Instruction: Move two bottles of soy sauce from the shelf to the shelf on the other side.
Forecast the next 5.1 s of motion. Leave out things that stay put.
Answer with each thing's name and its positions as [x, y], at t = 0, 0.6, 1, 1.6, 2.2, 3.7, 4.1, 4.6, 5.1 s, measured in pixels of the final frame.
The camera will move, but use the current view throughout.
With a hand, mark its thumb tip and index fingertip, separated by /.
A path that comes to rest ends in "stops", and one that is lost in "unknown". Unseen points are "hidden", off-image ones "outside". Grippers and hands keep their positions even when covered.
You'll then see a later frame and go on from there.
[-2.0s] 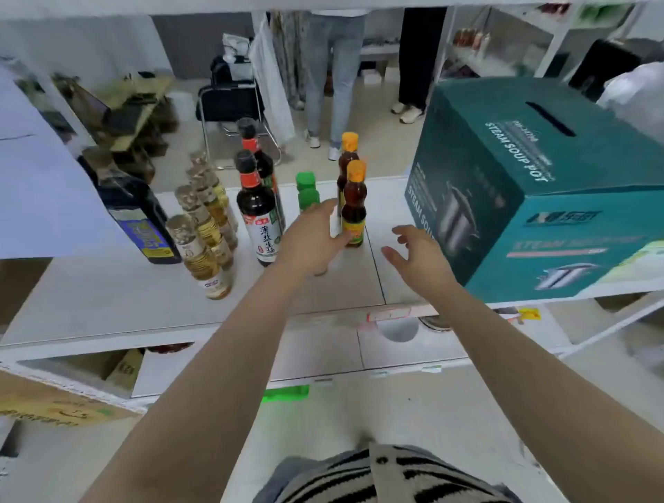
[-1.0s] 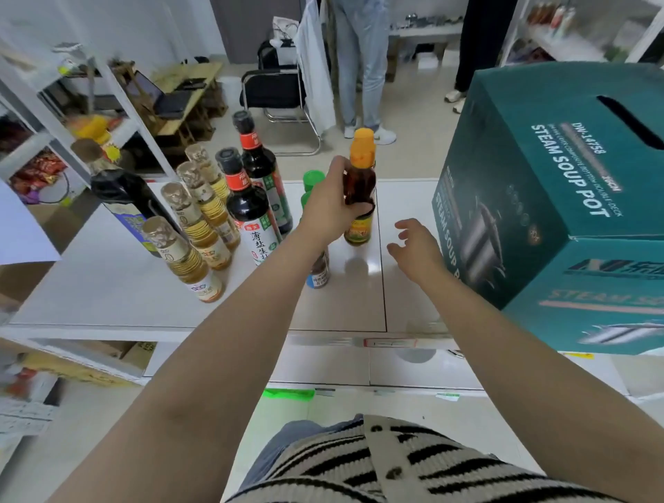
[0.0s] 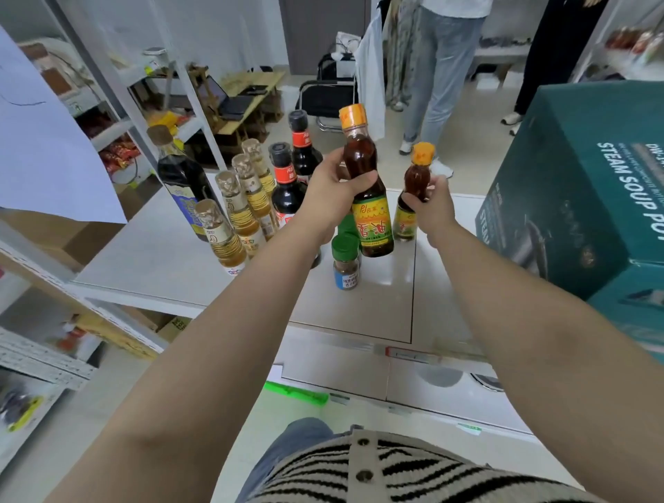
small orange-capped brown bottle: [366, 184] [357, 233] [163, 403] outside hidden hidden hidden hidden hidden
small orange-capped brown bottle: [413, 193] [441, 254] [216, 441] outside outside hidden hidden hidden hidden
left hand: [373, 176]/[363, 156] [366, 222]/[361, 213] [180, 382]/[186, 362] outside unknown
right hand: [405, 195]/[422, 187] [441, 228]/[442, 225] [273, 354]/[278, 341] outside outside unknown

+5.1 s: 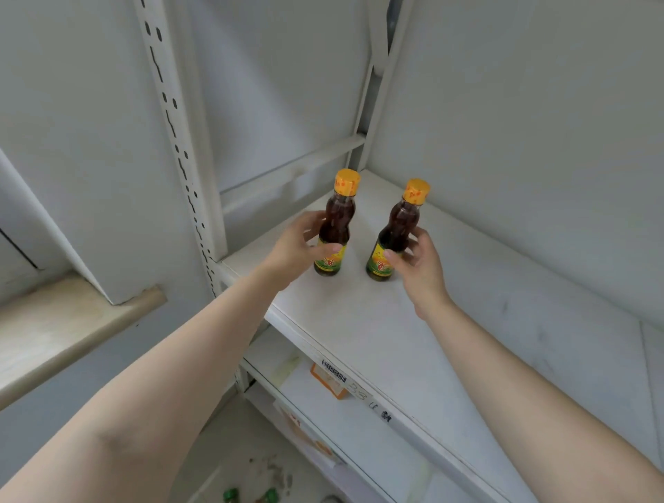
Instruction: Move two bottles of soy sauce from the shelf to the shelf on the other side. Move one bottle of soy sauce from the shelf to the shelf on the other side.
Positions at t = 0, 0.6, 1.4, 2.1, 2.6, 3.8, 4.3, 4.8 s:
small orange-capped brown bottle: [336, 224] [339, 203] [350, 196] [357, 198] [357, 198] hidden hidden hidden
small orange-capped brown bottle: [395, 231] [387, 187] [378, 180] [384, 182] [384, 182] hidden hidden hidden
left hand: [341, 250]/[332, 220] [339, 227]/[333, 207] [350, 218]/[344, 203] [352, 227]/[333, 201] [421, 378]/[428, 329] unknown
right hand: [385, 252]/[400, 229] [381, 204]/[393, 186] [372, 197]/[383, 180] [384, 206]/[397, 187] [445, 374]/[466, 335] unknown

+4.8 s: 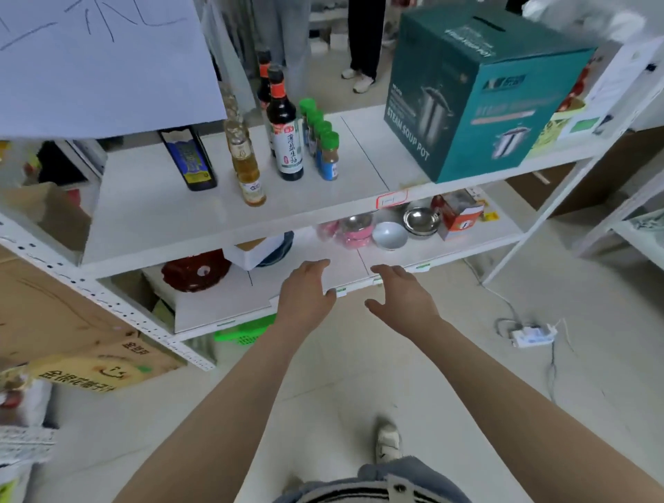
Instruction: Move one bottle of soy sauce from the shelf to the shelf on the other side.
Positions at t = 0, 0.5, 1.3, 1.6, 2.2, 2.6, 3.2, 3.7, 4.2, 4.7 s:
soy sauce bottle with white label: [284, 127] [284, 127] [284, 127] [284, 127] [285, 126] [291, 131] [310, 149] [209, 355] outside hidden
left hand: [331, 288]/[327, 258] [322, 233]/[309, 211] [306, 166]/[285, 151] [300, 137]/[265, 123] [300, 130]/[276, 123] [306, 129]/[282, 126] [318, 141]/[298, 152] [221, 338]/[198, 358] outside unknown
right hand: [368, 298]/[374, 264] [353, 229]/[353, 202] [332, 178]/[331, 158] [336, 159]/[332, 141] [335, 155]/[330, 141] [319, 130]/[317, 114] [327, 197]/[319, 183] [255, 404]/[237, 381] outside unknown

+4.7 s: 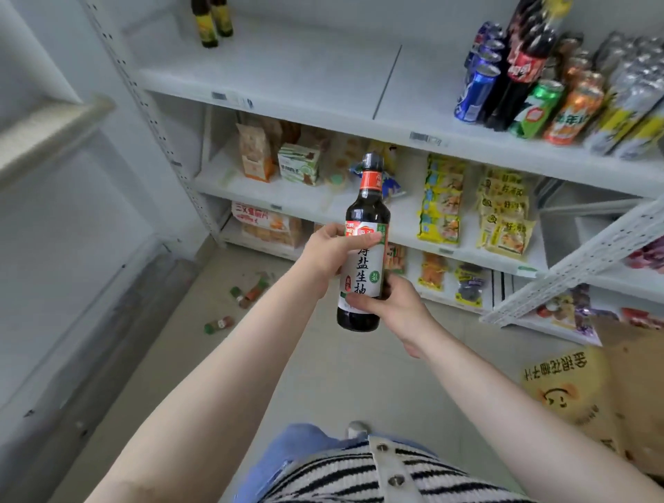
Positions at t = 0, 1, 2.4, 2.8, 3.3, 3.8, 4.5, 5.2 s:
soy sauce bottle with white label: [364, 246] outside outside outside outside outside hidden hidden
left hand: [380, 238]/[362, 236] [242, 6]/[236, 13] outside outside outside [251, 41]/[248, 33] [332, 221]/[357, 210] outside
right hand: [345, 298]/[354, 277] [228, 60]/[241, 51] [243, 26]/[247, 12] [246, 28]/[249, 14] [245, 28]/[257, 12] [282, 56]/[289, 46] [336, 247]/[363, 240] outside

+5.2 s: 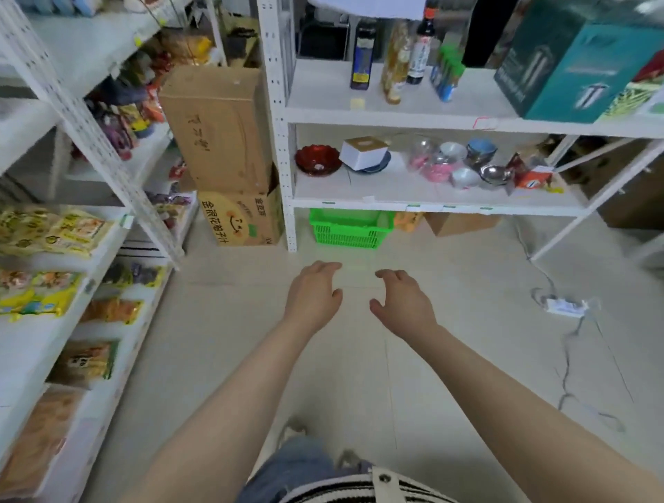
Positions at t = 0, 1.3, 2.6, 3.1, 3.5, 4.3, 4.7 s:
soy sauce bottle with white label: [420, 49] [420, 49] [420, 49] [418, 45] [429, 30] [465, 87] [444, 160]
left hand: [337, 285]/[338, 258] [454, 116]/[451, 104] [429, 46]/[409, 41] [424, 61]/[413, 54] [439, 45]/[423, 42] [486, 84]/[467, 88] [471, 150]/[454, 163]
right hand: [373, 297]/[379, 268] [481, 123]/[486, 110] [429, 25]/[429, 14] [424, 28]/[424, 21] [436, 6]/[434, 2] [468, 58]/[459, 54] [437, 133]/[426, 140]

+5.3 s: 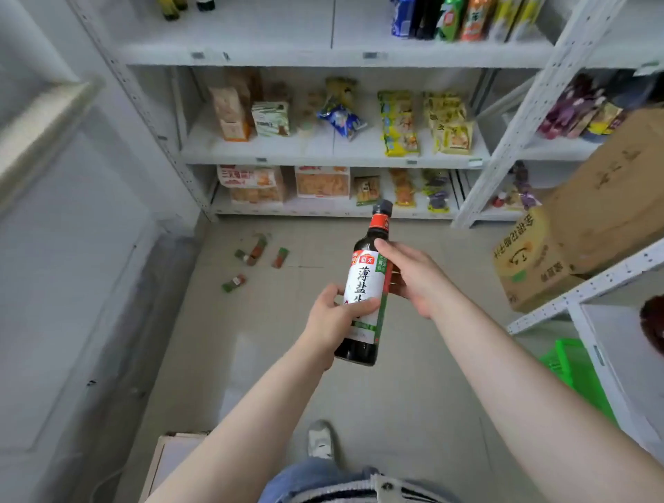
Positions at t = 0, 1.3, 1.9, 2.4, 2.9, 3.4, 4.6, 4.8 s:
soy sauce bottle with white label: [367, 285] [195, 3] outside outside outside outside hidden hidden
left hand: [379, 301]/[361, 297] [201, 7]/[197, 18] outside outside outside [199, 1]/outside [380, 178]/[404, 172] [419, 241]/[448, 238]
right hand: [374, 244]/[367, 249] outside outside outside outside outside [378, 197]/[406, 198] [420, 265]/[454, 271]

